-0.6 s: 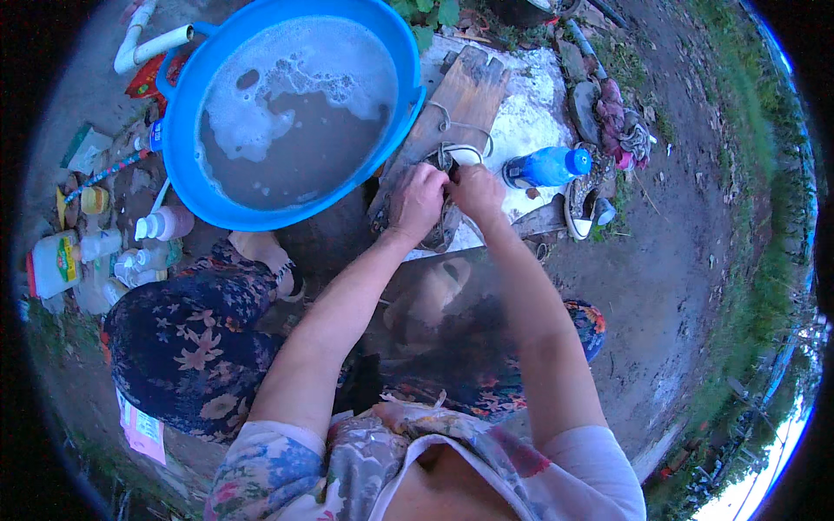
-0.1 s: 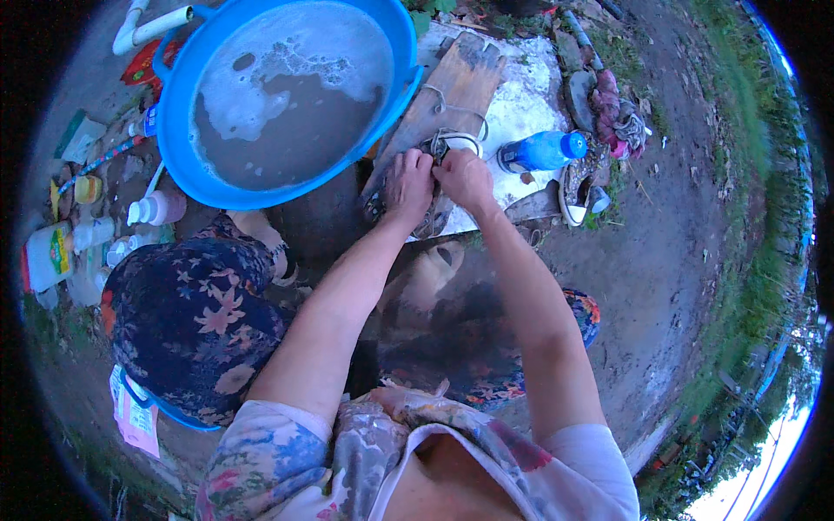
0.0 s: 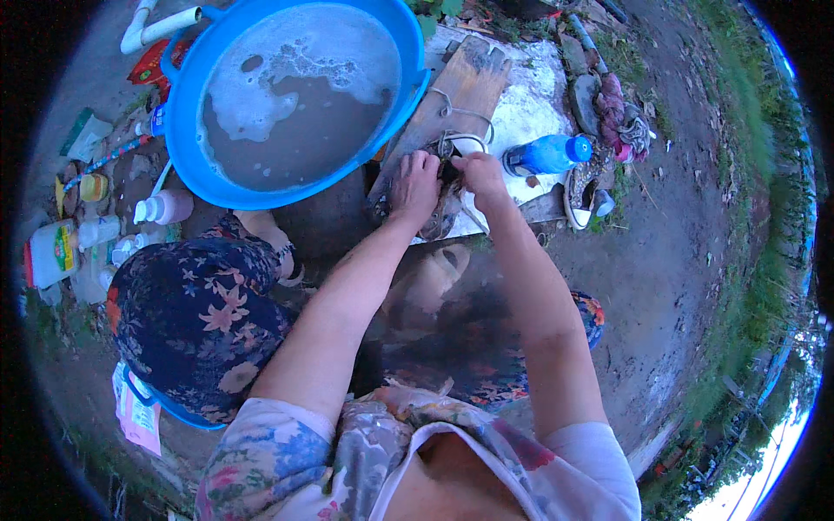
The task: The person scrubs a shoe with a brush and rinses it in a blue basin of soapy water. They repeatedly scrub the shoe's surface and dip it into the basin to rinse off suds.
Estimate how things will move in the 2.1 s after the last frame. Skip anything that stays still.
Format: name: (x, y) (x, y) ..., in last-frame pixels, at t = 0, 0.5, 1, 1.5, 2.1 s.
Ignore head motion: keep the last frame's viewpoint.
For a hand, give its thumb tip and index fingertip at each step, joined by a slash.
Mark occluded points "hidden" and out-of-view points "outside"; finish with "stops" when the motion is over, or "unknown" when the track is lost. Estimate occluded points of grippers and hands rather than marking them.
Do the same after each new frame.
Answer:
patterned canvas sneaker with white toe cap: (446, 178) (445, 174) (428, 169) (414, 189) (409, 190)
left hand: (437, 179)/(434, 167) (440, 156)/(430, 142) (401, 139)/(398, 134) (375, 163)/(377, 165) (372, 184)/(362, 171)
right hand: (453, 159)/(457, 167) (428, 202)/(443, 201) (450, 179)/(458, 171) (403, 180)/(406, 165) (441, 188)/(449, 177)

